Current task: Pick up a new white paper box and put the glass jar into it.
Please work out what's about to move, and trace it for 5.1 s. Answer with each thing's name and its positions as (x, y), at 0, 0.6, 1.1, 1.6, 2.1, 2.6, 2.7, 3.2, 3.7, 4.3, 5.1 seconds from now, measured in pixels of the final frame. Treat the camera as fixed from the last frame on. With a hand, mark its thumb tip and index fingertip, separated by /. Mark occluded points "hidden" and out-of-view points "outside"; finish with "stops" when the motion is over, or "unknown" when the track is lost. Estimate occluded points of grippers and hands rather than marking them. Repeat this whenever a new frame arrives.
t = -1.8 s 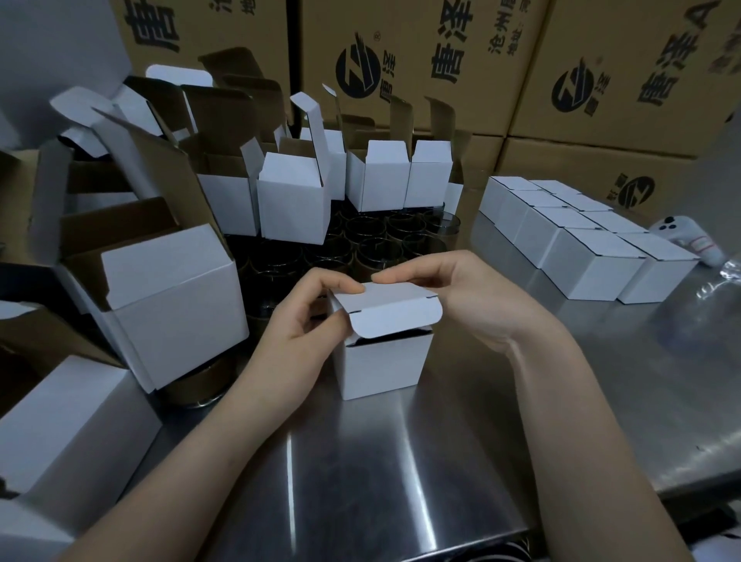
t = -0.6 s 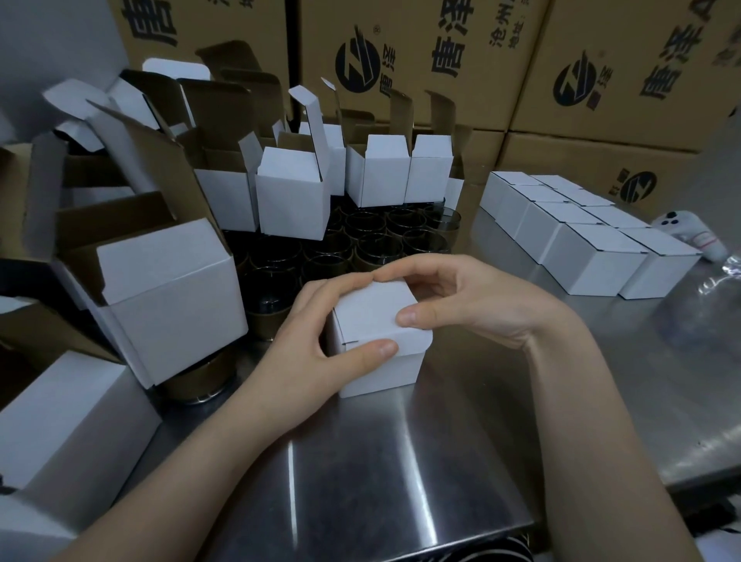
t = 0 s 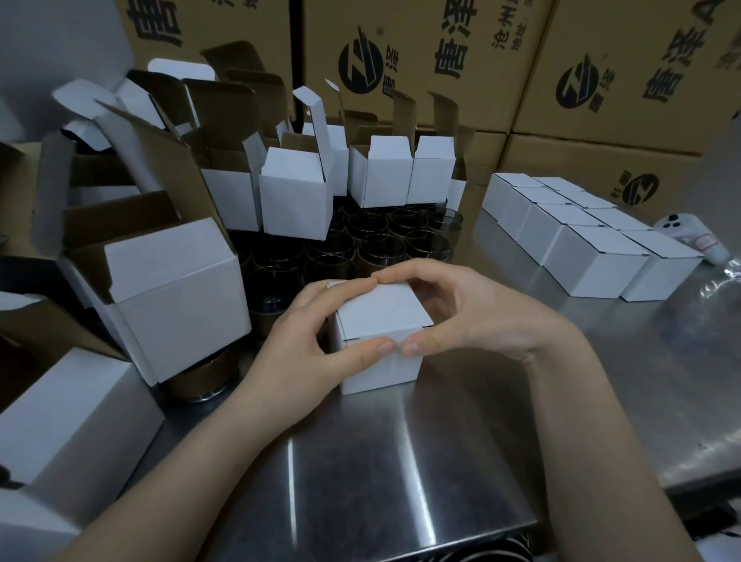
small white paper box: (381, 336) (375, 342) (374, 343) (374, 342) (373, 341) (372, 341) (372, 341) (372, 341) (371, 342) (369, 337) (461, 322)
left hand: (387, 347)/(377, 283) (366, 307)/(378, 286) (370, 315)/(377, 288) (369, 317)/(378, 287) (365, 320)/(368, 284) (367, 327)/(367, 282) (368, 328)/(370, 279) (363, 332)/(378, 270) (409, 360)/(387, 318) (393, 349)/(381, 318) (401, 347)/(395, 302)
right hand: (402, 352)/(377, 284) (394, 326)/(375, 278) (397, 342)/(378, 291) (398, 305)/(378, 288) (389, 328)/(375, 290) (388, 335)/(367, 290) (388, 334)/(365, 289) (378, 316)/(362, 288) (377, 321)/(360, 287) (376, 367)/(350, 288) (471, 347)/(459, 275)

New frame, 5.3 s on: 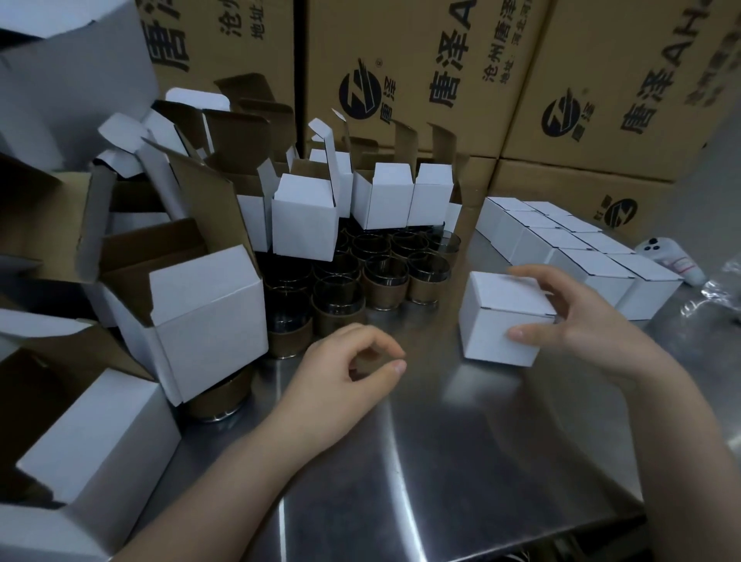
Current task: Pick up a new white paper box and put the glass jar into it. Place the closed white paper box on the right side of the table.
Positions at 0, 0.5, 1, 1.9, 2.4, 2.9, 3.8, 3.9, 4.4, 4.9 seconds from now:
small white paper box: (505, 319) (519, 300) (510, 277) hidden hidden (555, 184) stops
small white paper box: (431, 197) (431, 197) (431, 197) (431, 197) (431, 197) (431, 197) (470, 224) (462, 253) (403, 343) (398, 351)
left hand: (400, 366)/(403, 360) (393, 365)/(403, 371) (402, 377)/(405, 385) unknown
right hand: (507, 335)/(506, 275) (532, 312)/(520, 274) (508, 271)/(527, 243) unknown

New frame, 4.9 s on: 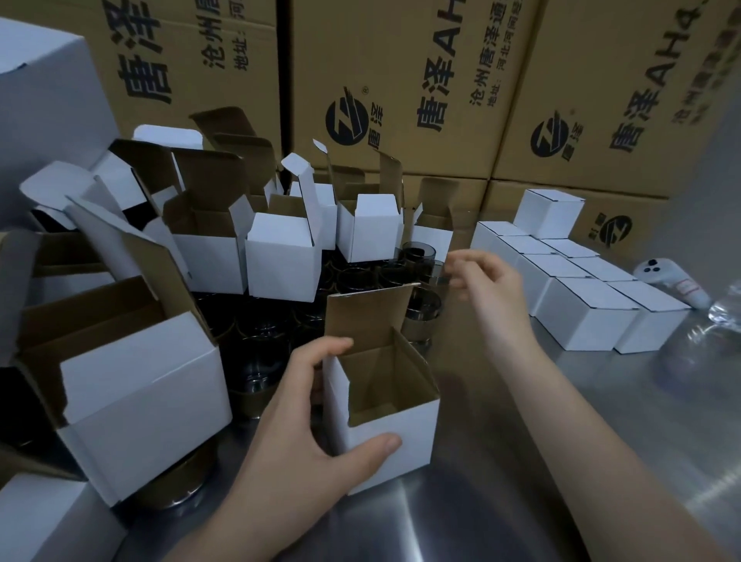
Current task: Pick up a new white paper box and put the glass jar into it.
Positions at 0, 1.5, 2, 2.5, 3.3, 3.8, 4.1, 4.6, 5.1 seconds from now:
glass jar with brown sleeve: (421, 315) (429, 317) (440, 265) (373, 308) (374, 357) (369, 376) (370, 384) (370, 390) (383, 395)
left hand: (404, 456)/(357, 342) (400, 452)/(347, 353) (401, 453)/(343, 311) (399, 445)/(345, 314) (396, 451)/(340, 332) (399, 460)/(342, 331) (397, 460)/(345, 334) (403, 460)/(355, 331) (399, 450)/(362, 322)
right hand: (456, 259)/(444, 254) (409, 310)/(431, 286) (460, 241)/(441, 243) (420, 284)/(371, 240) (366, 368)/(362, 315) (348, 402)/(364, 349) (341, 419)/(371, 361) (346, 428)/(374, 367) (407, 294)/(396, 305)

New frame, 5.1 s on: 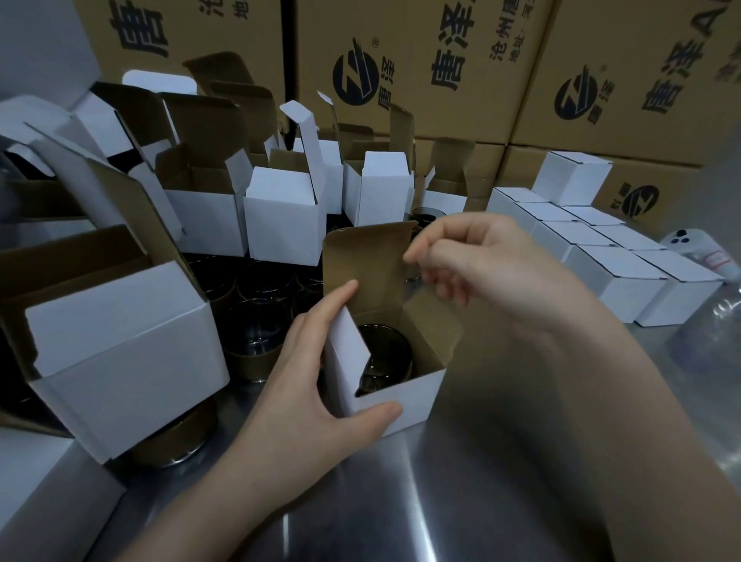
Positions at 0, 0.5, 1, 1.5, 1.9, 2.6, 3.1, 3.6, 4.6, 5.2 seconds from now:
left hand: (404, 416)/(367, 282) (364, 358)/(371, 283) (361, 363)/(338, 270) (362, 366)/(381, 328) (366, 364)/(383, 339) (410, 441)/(382, 343) (403, 418)/(377, 336) (396, 397)/(372, 338) (384, 403)/(373, 334) (379, 399)/(372, 329)
right hand: (417, 254)/(404, 265) (410, 324)/(384, 289) (402, 336)/(376, 310) (401, 323)/(370, 312) (417, 316)/(372, 315) (418, 374)/(374, 318) (405, 406)/(351, 322) (402, 378)/(357, 318) (400, 375)/(356, 318) (395, 387)/(349, 316)

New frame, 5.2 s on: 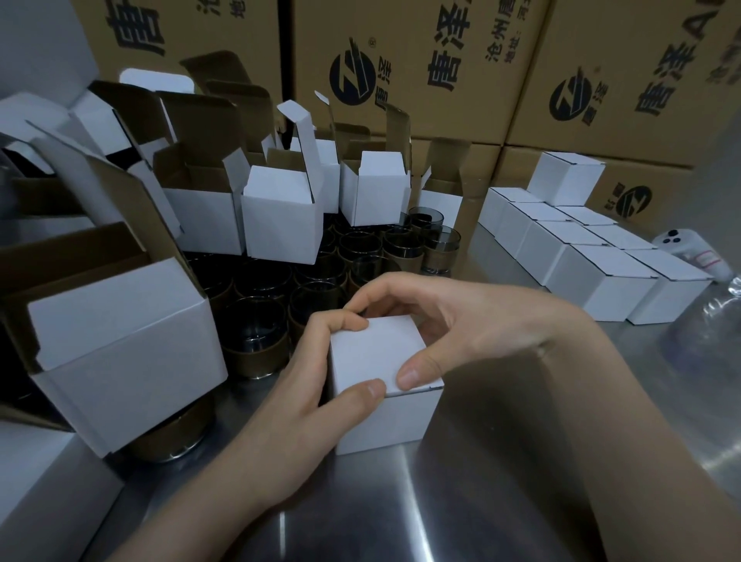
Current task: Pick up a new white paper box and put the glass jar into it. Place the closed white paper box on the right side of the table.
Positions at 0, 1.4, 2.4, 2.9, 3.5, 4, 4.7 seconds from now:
small white paper box: (383, 384) (446, 343) (604, 185) (589, 189) (603, 186) stops
small white paper box: (375, 189) (375, 189) (375, 189) (375, 189) (375, 189) (372, 189) (444, 236)
left hand: (375, 394)/(368, 326) (379, 404)/(387, 411) (382, 406)/(390, 400) (385, 408)/(391, 401) (378, 404)/(388, 395) (376, 397)/(384, 394) (373, 385)/(384, 376)
right hand: (390, 383)/(346, 314) (434, 337)/(455, 274) (605, 168)/(661, 148) (594, 173)/(641, 157) (537, 148)/(539, 130) (386, 141)/(399, 129) (491, 147)/(474, 131)

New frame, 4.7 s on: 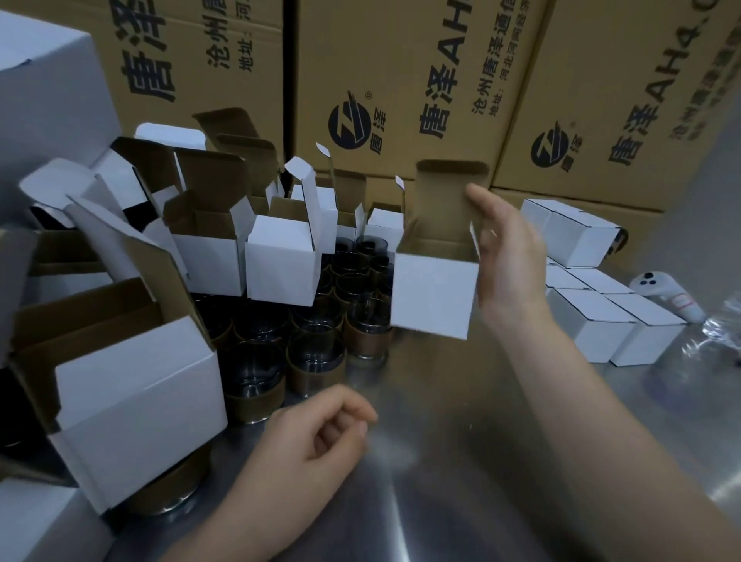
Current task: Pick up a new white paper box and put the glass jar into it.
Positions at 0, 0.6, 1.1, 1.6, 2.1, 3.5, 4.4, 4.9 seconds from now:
small white paper box: (437, 284) (401, 389) (378, 406) (363, 406) (363, 401) (363, 411) (369, 423) (369, 429)
glass jar with brown sleeve: (368, 328) (368, 328) (368, 328) (368, 328) (401, 312) (426, 293) (387, 350) (371, 374)
left hand: (369, 432)/(380, 424) (406, 474)/(345, 320) (394, 458)/(345, 343) (389, 456)/(325, 351) (387, 460)/(337, 351) (394, 443)/(333, 307) (391, 447)/(351, 343) (393, 451)/(341, 345)
right hand: (478, 206)/(463, 190) (422, 276)/(390, 278) (418, 292)/(395, 309) (353, 333)/(378, 288) (388, 349)/(391, 305) (465, 276)/(408, 247) (384, 335)/(367, 288) (357, 382)/(346, 323)

